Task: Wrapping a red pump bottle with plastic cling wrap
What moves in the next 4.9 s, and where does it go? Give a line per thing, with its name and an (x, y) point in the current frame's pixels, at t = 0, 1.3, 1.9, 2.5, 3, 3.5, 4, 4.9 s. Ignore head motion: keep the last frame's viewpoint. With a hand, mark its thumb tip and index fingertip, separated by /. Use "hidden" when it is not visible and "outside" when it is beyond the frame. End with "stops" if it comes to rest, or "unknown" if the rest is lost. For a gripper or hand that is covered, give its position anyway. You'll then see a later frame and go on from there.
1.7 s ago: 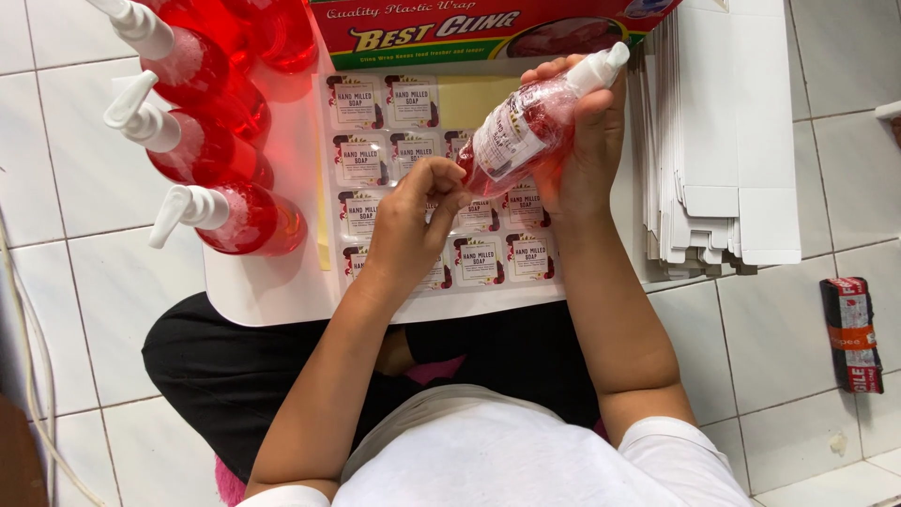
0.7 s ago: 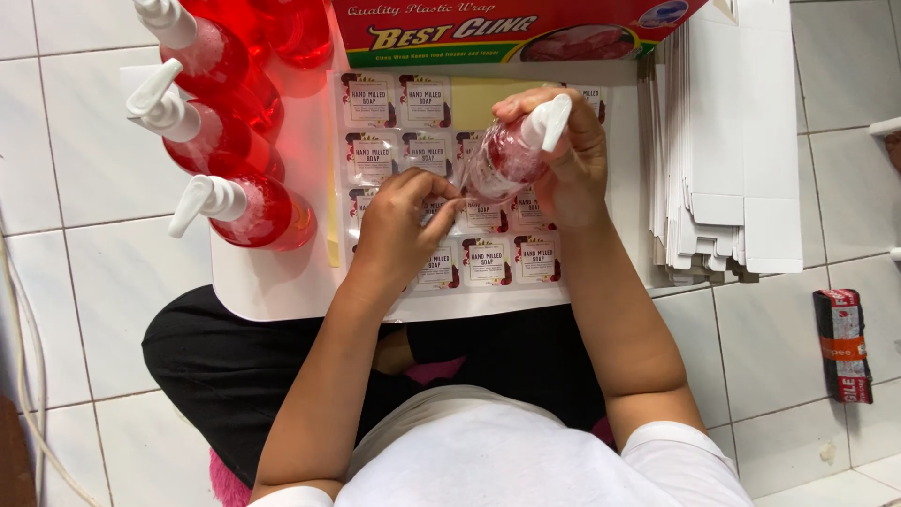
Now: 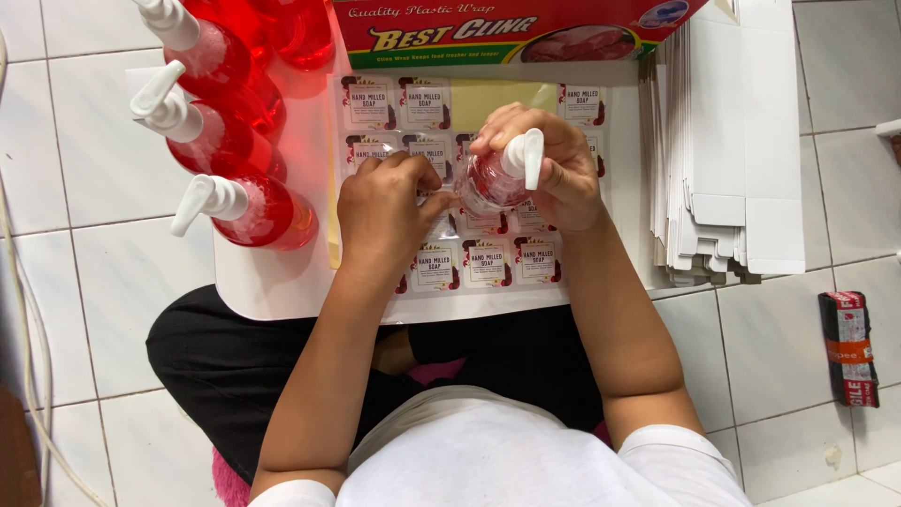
red pump bottle with cling wrap: (498, 175) (499, 170) (503, 171) (491, 158) (492, 151) (486, 149) (489, 147) (491, 141)
left hand: (448, 204)/(433, 193) (455, 186)/(468, 154) (477, 178)/(501, 106) (499, 195)/(485, 113) (511, 207)/(459, 100) (461, 194)/(453, 111) (451, 192)/(456, 120) (463, 205)/(452, 203)
right hand: (541, 171)/(494, 150) (555, 137)/(486, 138) (546, 108)/(525, 135) (558, 98)/(513, 114) (560, 171)/(498, 96) (469, 195)/(493, 93) (468, 201)/(502, 94) (475, 192)/(504, 90)

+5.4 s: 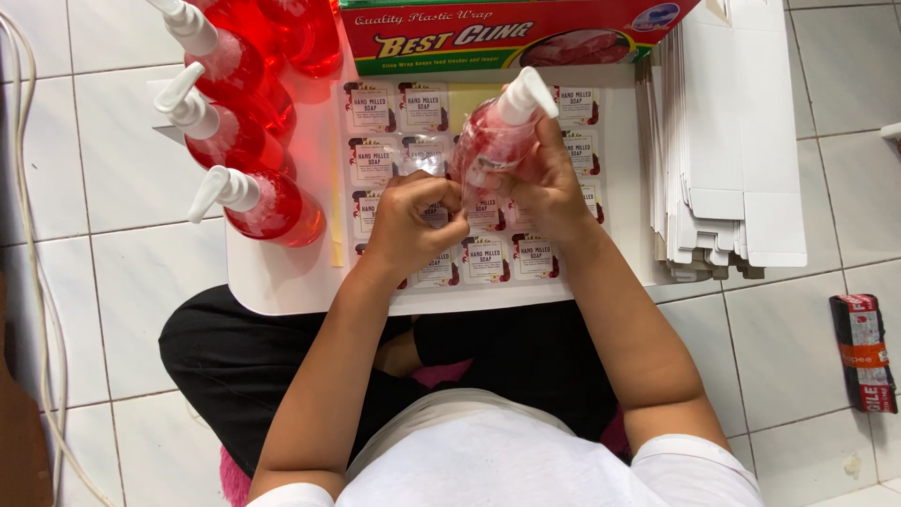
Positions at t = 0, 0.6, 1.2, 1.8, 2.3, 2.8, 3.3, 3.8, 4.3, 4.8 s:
red pump bottle with cling wrap: (497, 138) (506, 129) (500, 140) (488, 152) (482, 152) stops
left hand: (467, 217)/(457, 222) (467, 217)/(472, 194) (449, 202)/(441, 191) (441, 199)/(441, 185) (457, 197)/(452, 195) (444, 192)/(437, 188) (440, 182)/(426, 183) (461, 174)/(470, 105) (440, 179)/(451, 97) (425, 190)/(464, 109)
right hand: (486, 181)/(510, 93) (503, 164)/(528, 85) (493, 186)/(517, 87) (482, 206)/(495, 102) (469, 205)/(491, 103) (469, 208)/(492, 107) (466, 207)/(493, 109) (458, 211)/(489, 102) (453, 231)/(489, 106) (456, 235)/(485, 104)

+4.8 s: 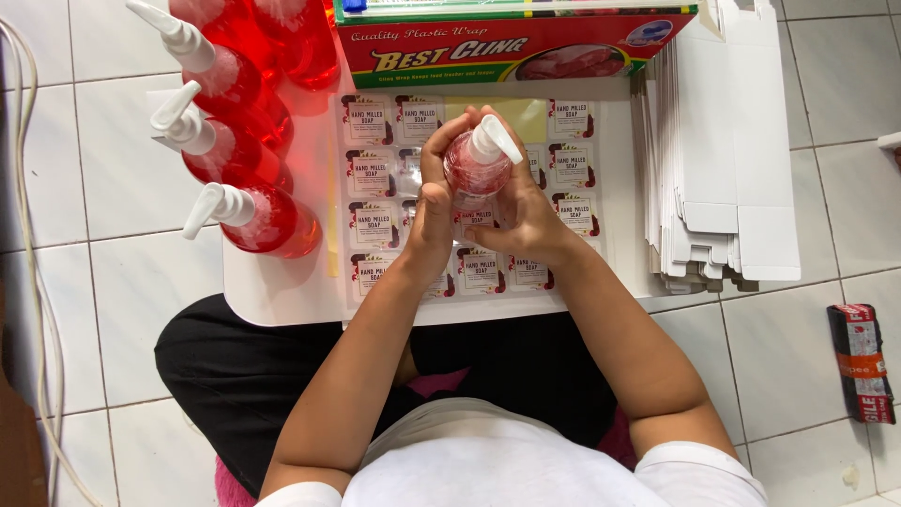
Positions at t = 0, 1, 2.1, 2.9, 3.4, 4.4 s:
left hand: (426, 196)/(466, 118) (489, 210)/(450, 117) (466, 215)/(429, 112) (447, 200)/(427, 119) (468, 202)/(451, 139) (467, 203)/(448, 155)
right hand: (457, 240)/(486, 113) (466, 214)/(490, 125) (479, 221)/(516, 101) (469, 224)/(484, 139) (471, 211)/(488, 134) (480, 205)/(482, 151)

